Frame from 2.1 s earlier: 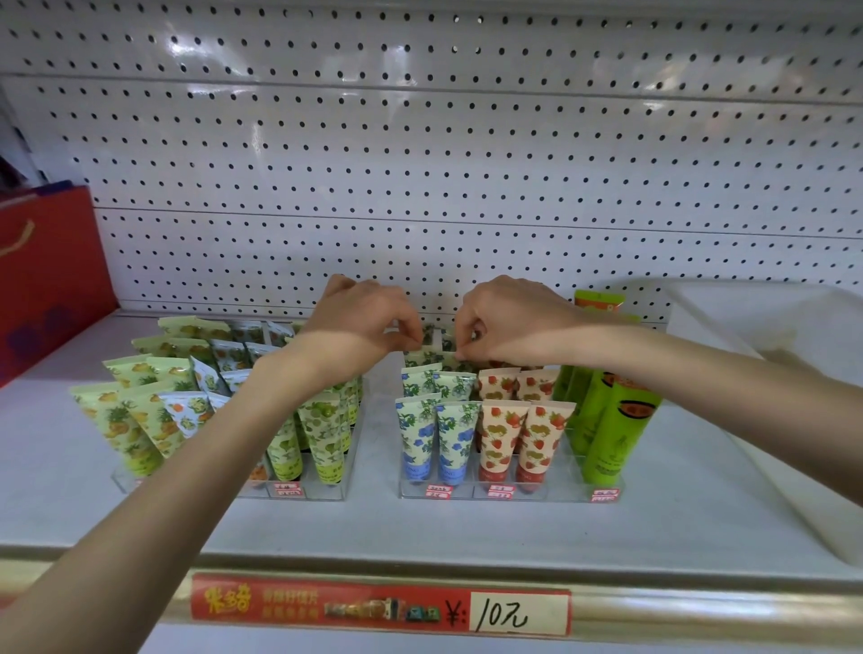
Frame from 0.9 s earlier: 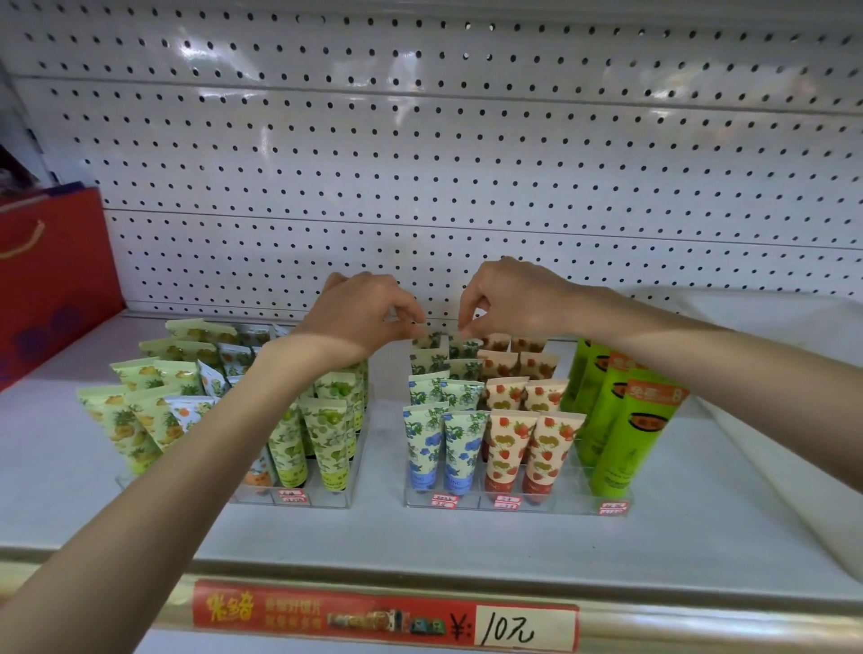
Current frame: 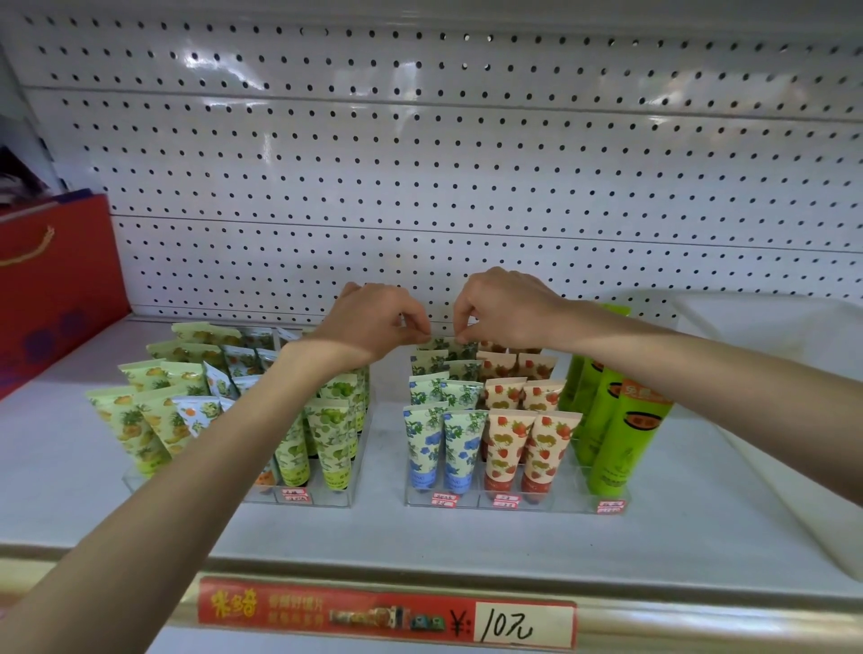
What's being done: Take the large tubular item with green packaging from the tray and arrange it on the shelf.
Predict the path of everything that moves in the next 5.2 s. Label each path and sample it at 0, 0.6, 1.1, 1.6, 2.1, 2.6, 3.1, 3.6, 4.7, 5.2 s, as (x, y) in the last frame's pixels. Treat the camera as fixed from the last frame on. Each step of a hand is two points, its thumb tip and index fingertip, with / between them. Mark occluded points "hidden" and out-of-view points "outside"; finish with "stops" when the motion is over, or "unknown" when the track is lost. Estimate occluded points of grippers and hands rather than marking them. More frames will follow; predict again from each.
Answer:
left hand: (434, 328)/(432, 331) (429, 320)/(429, 319) (438, 373)/(433, 370) (446, 398)/(439, 385) (439, 399)/(436, 400) (436, 371)/(434, 367) (426, 372)/(422, 375) (438, 371)/(435, 370) (213, 349)/(219, 351) (190, 314)/(194, 312)
right hand: (451, 333)/(454, 333) (457, 315)/(455, 317) (459, 372)/(464, 373) (451, 412)/(457, 406) (451, 402)/(456, 404) (449, 378)/(457, 378) (458, 379)/(470, 377) (450, 374)/(457, 372) (368, 349)/(371, 350) (299, 334)/(304, 335)

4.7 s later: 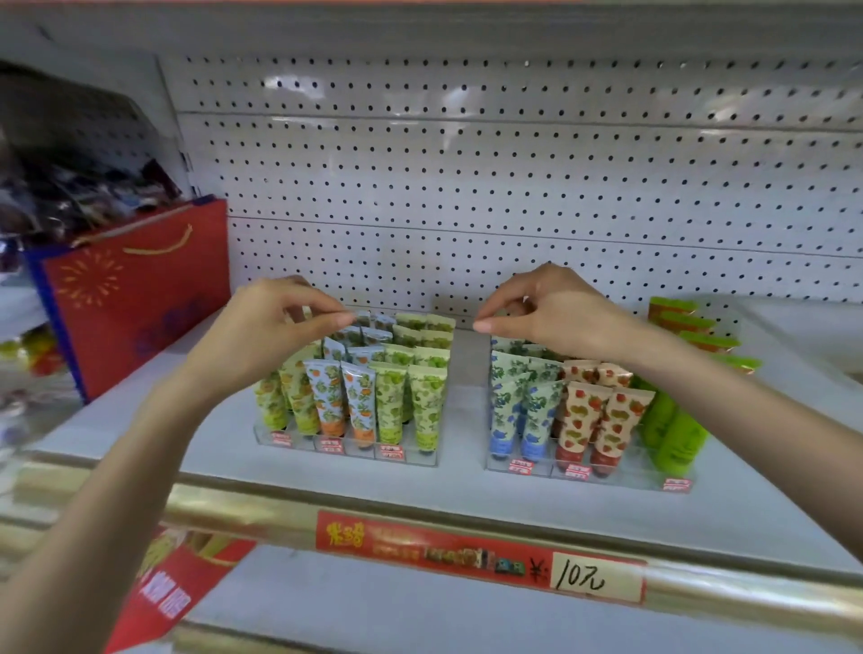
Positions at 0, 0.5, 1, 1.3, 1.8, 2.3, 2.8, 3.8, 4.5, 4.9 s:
left hand: (355, 317)/(357, 319) (328, 291)/(330, 290) (352, 297)/(354, 295) (359, 307)/(360, 304) (361, 307)/(357, 308) (362, 302)/(359, 304) (352, 322)/(352, 321) (358, 326)/(353, 324) (336, 345)/(338, 335) (342, 344)/(345, 326)
right hand: (472, 324)/(474, 325) (411, 311)/(413, 314) (374, 302)/(380, 302) (371, 312)/(381, 313) (367, 310)/(374, 311) (368, 312)/(372, 313) (361, 310)/(370, 312) (360, 327)/(364, 328) (351, 348)/(357, 345) (354, 339)/(357, 341)

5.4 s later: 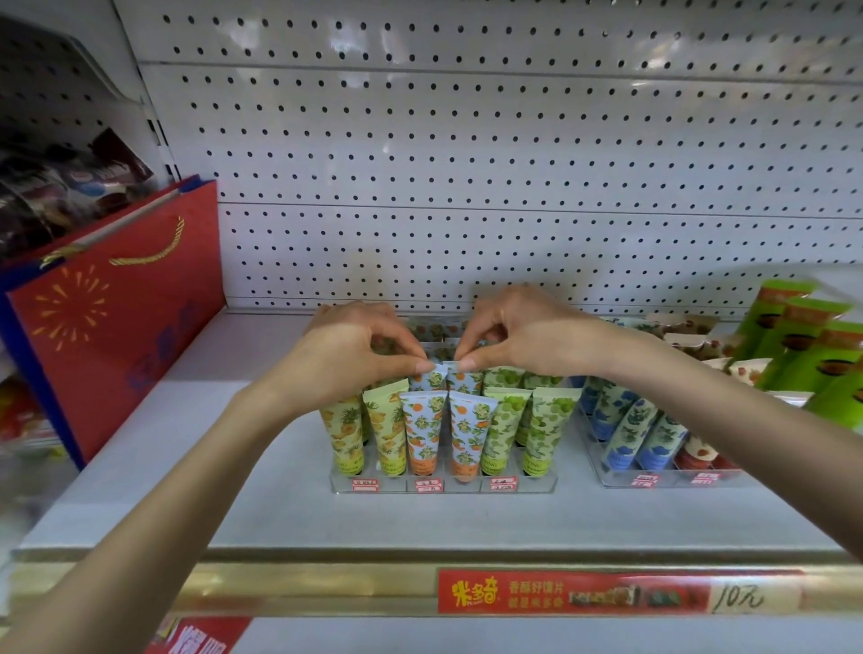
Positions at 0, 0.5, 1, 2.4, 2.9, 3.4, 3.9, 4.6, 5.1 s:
left hand: (449, 373)/(437, 354) (433, 359)/(429, 349) (434, 397)/(439, 367) (346, 387)/(350, 364) (339, 370)/(341, 366) (350, 364)/(348, 360) (351, 361)/(354, 358) (355, 335)/(356, 326) (353, 341)/(356, 335)
right hand: (449, 366)/(450, 361) (450, 368)/(453, 365) (445, 401)/(448, 397) (358, 394)/(381, 396) (367, 354)/(386, 365) (375, 364)/(386, 365) (376, 364)/(384, 367) (384, 329)/(387, 331) (383, 340)/(387, 340)

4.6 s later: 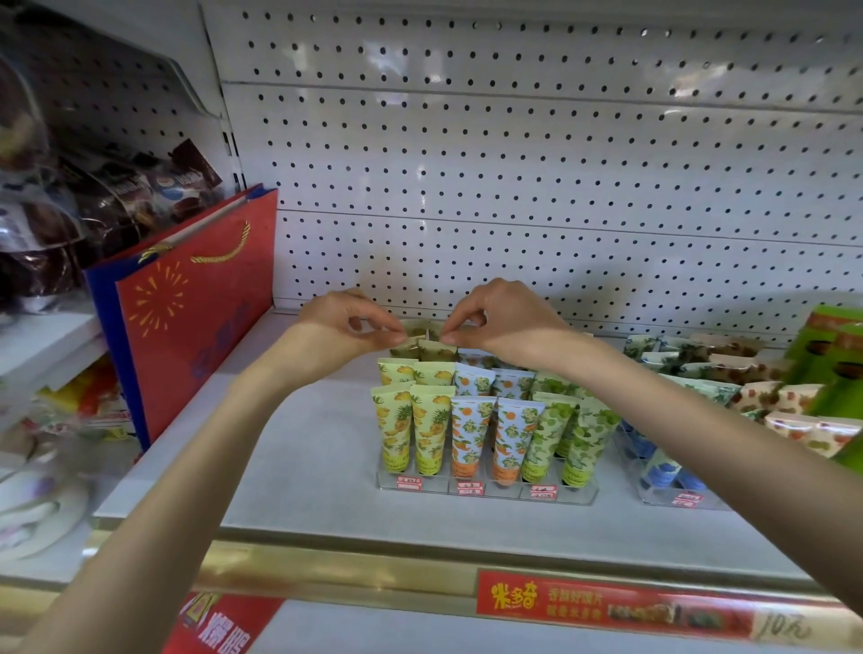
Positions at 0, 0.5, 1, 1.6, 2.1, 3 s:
left hand: (408, 338)/(409, 330) (405, 344)/(407, 339) (404, 341)/(409, 334) (415, 320)/(416, 317) (413, 320)/(415, 316) (489, 313)/(490, 309)
right hand: (436, 334)/(439, 337) (434, 345)/(437, 345) (434, 340)/(438, 342) (435, 324)/(440, 324) (433, 321)/(436, 323) (551, 309)/(557, 314)

